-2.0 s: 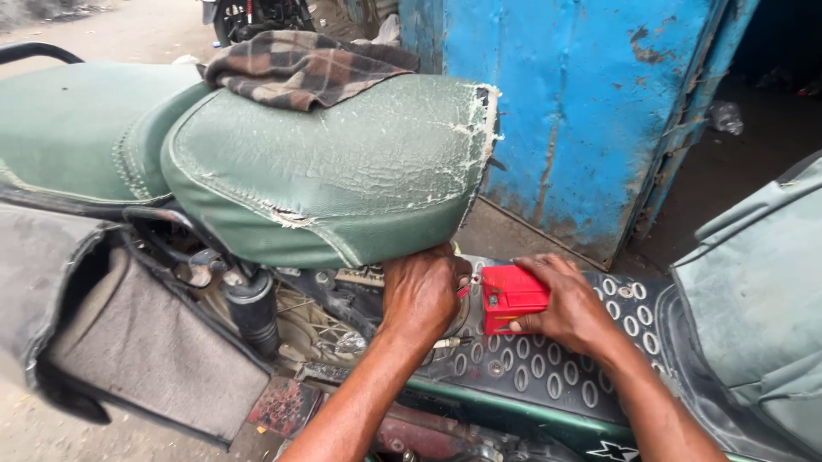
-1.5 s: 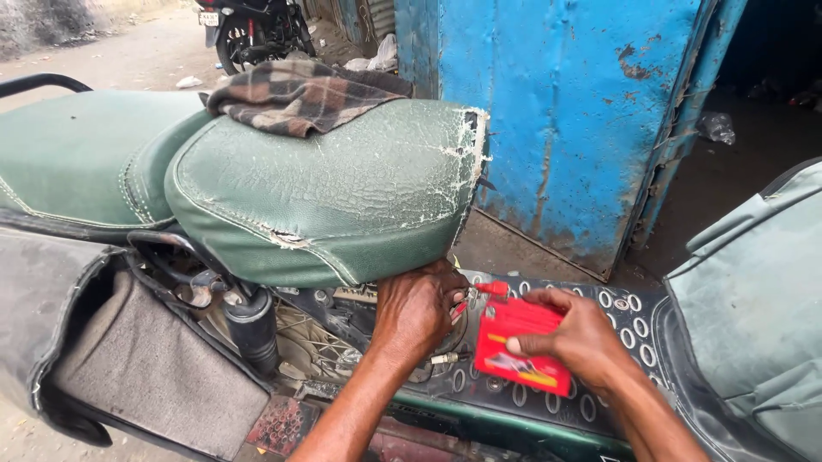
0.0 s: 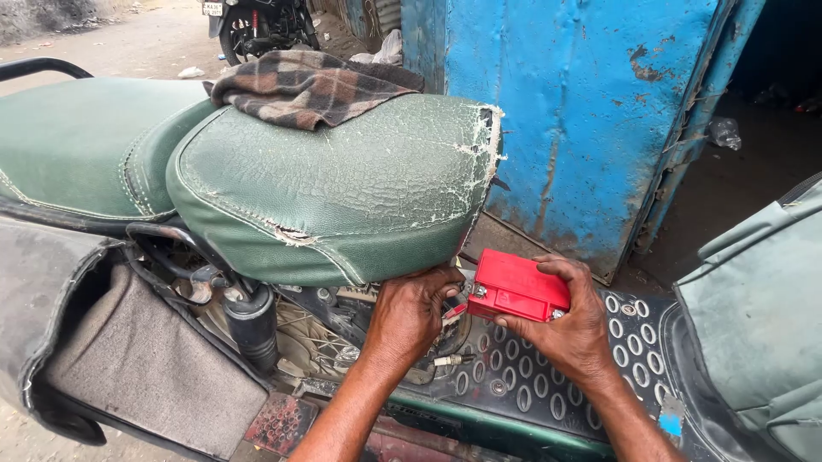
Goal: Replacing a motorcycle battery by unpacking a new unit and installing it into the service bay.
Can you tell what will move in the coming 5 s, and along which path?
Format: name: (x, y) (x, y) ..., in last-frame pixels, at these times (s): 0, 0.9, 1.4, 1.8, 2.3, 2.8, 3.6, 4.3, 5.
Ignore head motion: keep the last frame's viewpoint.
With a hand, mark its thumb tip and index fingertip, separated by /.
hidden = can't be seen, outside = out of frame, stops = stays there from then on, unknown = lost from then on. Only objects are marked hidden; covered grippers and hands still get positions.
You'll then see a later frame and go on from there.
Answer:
red Exide battery: (518, 290) (514, 305) (518, 299) (518, 291) (522, 293) (524, 293) (518, 312) stops
left hand: (451, 289)/(461, 276) (457, 292)/(469, 277) (460, 296)/(468, 283) (454, 295)/(467, 285) (452, 297)/(468, 287) (457, 298)/(467, 289) (471, 305)/(469, 309) (459, 309)/(465, 306) (463, 308)/(478, 296)
right hand: (499, 324)/(540, 265) (497, 315)/(536, 269) (495, 314)/(536, 270) (493, 317)/(538, 271) (494, 320)/(538, 271) (491, 324)/(532, 276) (494, 329)/(523, 283) (494, 340)/(517, 280) (596, 362)/(600, 357)

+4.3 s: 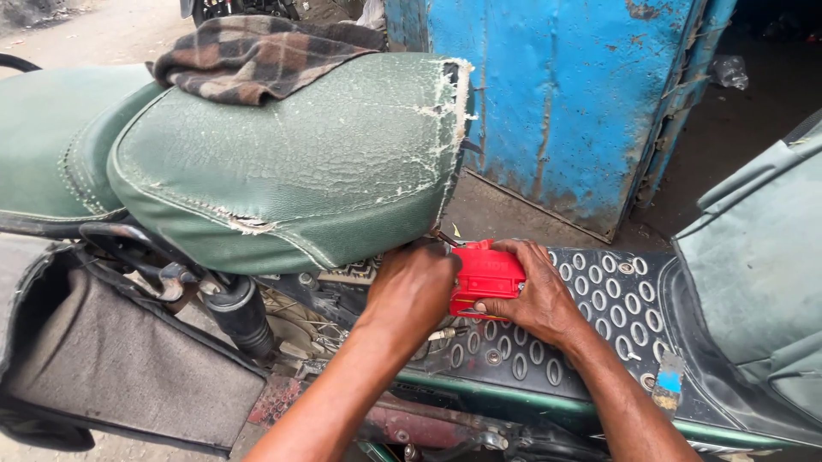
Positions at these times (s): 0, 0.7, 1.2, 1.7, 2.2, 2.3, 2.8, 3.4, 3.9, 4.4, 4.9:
red Exide battery: (488, 278) (487, 283) (487, 283) (487, 283) (487, 283) (487, 283) (487, 283) (487, 283) (495, 285) (511, 278) (507, 279)
small terminal bolt: hidden hidden hidden hidden hidden hidden (461, 287) (459, 281) (457, 276) (462, 259) (460, 262)
left hand: (437, 283)/(443, 279) (438, 281)/(454, 268) (456, 333)/(435, 309) (460, 290)/(451, 290) (475, 287)/(470, 274) (473, 293)/(469, 281) (448, 295)/(447, 274) (443, 293)/(453, 277) (454, 281)/(458, 268) (453, 265)/(458, 251) (448, 265)/(453, 258)
right hand: (477, 311)/(497, 248) (584, 324)/(588, 318) (556, 307)/(561, 307) (484, 295)/(484, 284) (483, 302)/(482, 294) (479, 303)/(479, 295) (462, 294)/(463, 291) (505, 288)/(524, 254) (486, 302)/(513, 246) (502, 292)/(532, 238) (500, 295)/(532, 241)

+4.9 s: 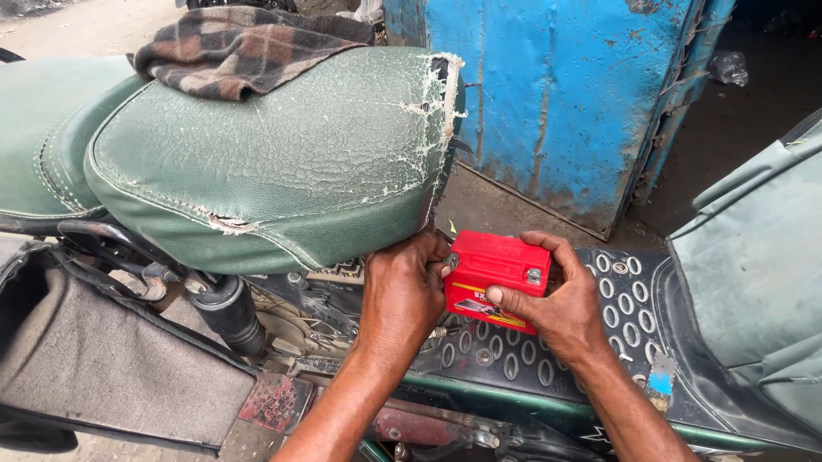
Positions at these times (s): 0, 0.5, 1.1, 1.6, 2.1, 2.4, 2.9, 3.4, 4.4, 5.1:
red Exide battery: (497, 278) (500, 278) (484, 284) (485, 272) stops
left hand: (440, 263)/(444, 256) (446, 268)/(445, 262) (437, 275)/(435, 268) (434, 273)/(430, 270) (427, 271)/(428, 258) (418, 277)/(426, 260) (425, 273)/(424, 260) (426, 270)/(429, 259) (436, 269)/(431, 258) (430, 271)/(441, 247)
right hand: (492, 294)/(526, 240) (493, 297)/(527, 241) (492, 298)/(520, 245) (487, 302)/(524, 244) (482, 302)/(523, 244) (477, 303)/(522, 248) (479, 300)/(525, 247) (475, 296)/(522, 247) (478, 289)/(522, 247) (483, 290)/(522, 238)

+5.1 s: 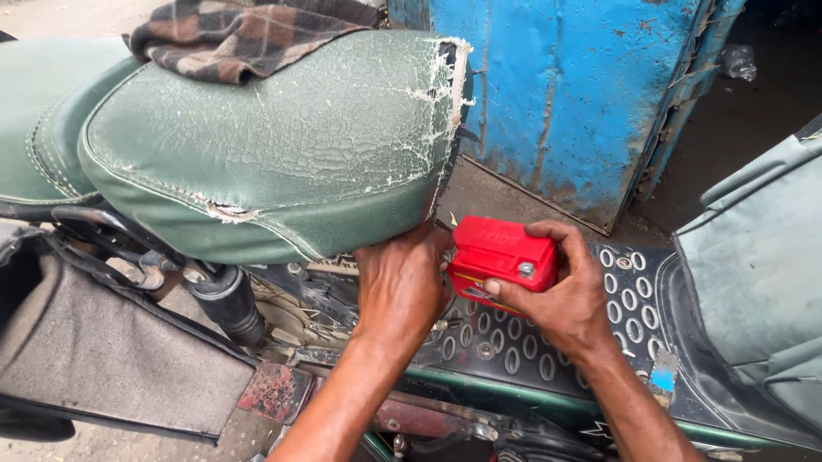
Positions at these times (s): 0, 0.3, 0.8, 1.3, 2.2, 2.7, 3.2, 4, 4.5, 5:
red Exide battery: (501, 261) (496, 265) (497, 271) (498, 266) (487, 296) (484, 273) (492, 275) (481, 273) (490, 262) (491, 262)
black battery cable: (442, 228) (431, 249) (436, 246) (436, 246) (436, 246) hidden hidden (436, 240) stops
left hand: (437, 262)/(448, 238) (431, 269)/(433, 242) (467, 312)/(453, 289) (473, 281)/(484, 258) (471, 282)/(474, 256) (453, 267)/(466, 250) (447, 263)/(466, 235) (443, 257)/(452, 232) (436, 255)/(450, 227) (433, 252)/(446, 219)
right hand: (490, 283)/(532, 231) (495, 282)/(529, 230) (502, 275)/(534, 229) (504, 273)/(533, 225) (436, 277)/(444, 253) (458, 229)/(463, 218) (457, 225)/(471, 217) (458, 246)/(471, 238) (473, 252)/(495, 203) (470, 283)/(503, 214)

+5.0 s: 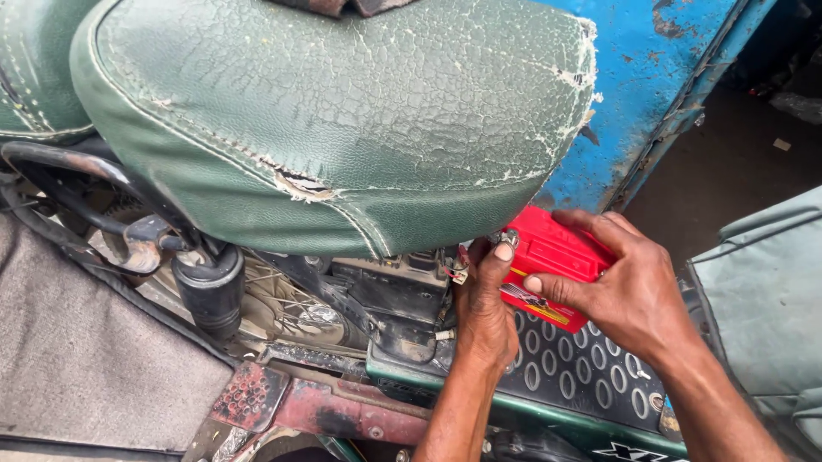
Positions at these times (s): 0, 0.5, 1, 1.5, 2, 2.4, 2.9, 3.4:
red Exide battery: (552, 267) (548, 268) (548, 281) (553, 281) (555, 286) (556, 286) (549, 286) (558, 289)
right hand: (529, 286)/(562, 219) (525, 277)/(544, 213) (508, 230)/(511, 213) (510, 231)/(522, 208) (508, 234)/(511, 217) (517, 234)/(527, 230) (535, 234)/(541, 221) (520, 219)/(525, 215)

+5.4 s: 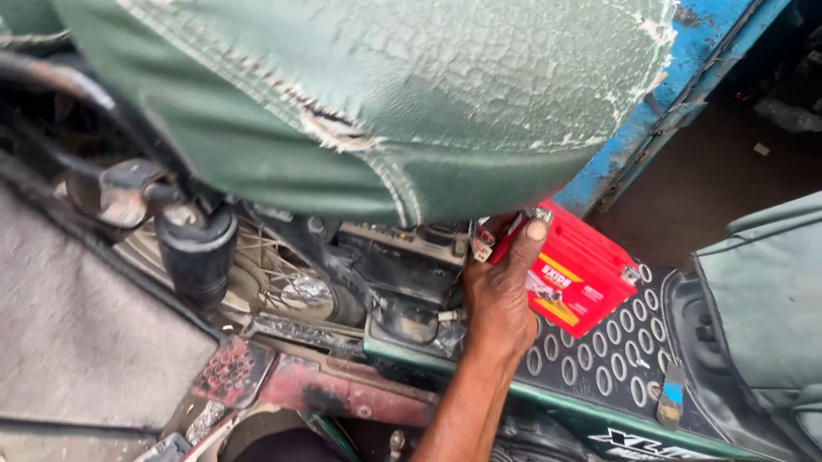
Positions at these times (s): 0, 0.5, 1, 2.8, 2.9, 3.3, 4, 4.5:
red Exide battery: (574, 269) (562, 292) (560, 294) (560, 291) (557, 292) (559, 298) (562, 298) (555, 289)
yellow screwdriver with green handle: hidden hidden (724, 185) hidden (769, 265) hidden hidden (691, 307)
black battery cable: (523, 213) (510, 235) (507, 235) (508, 234) (505, 236) (503, 241) (525, 250) (525, 250)
left hand: (538, 230)/(525, 200) (527, 255)/(511, 224) (529, 256)/(513, 222) (530, 261)/(517, 224) (526, 264)/(510, 228) (527, 274)/(511, 235) (534, 278)/(517, 232) (554, 321)/(545, 284)

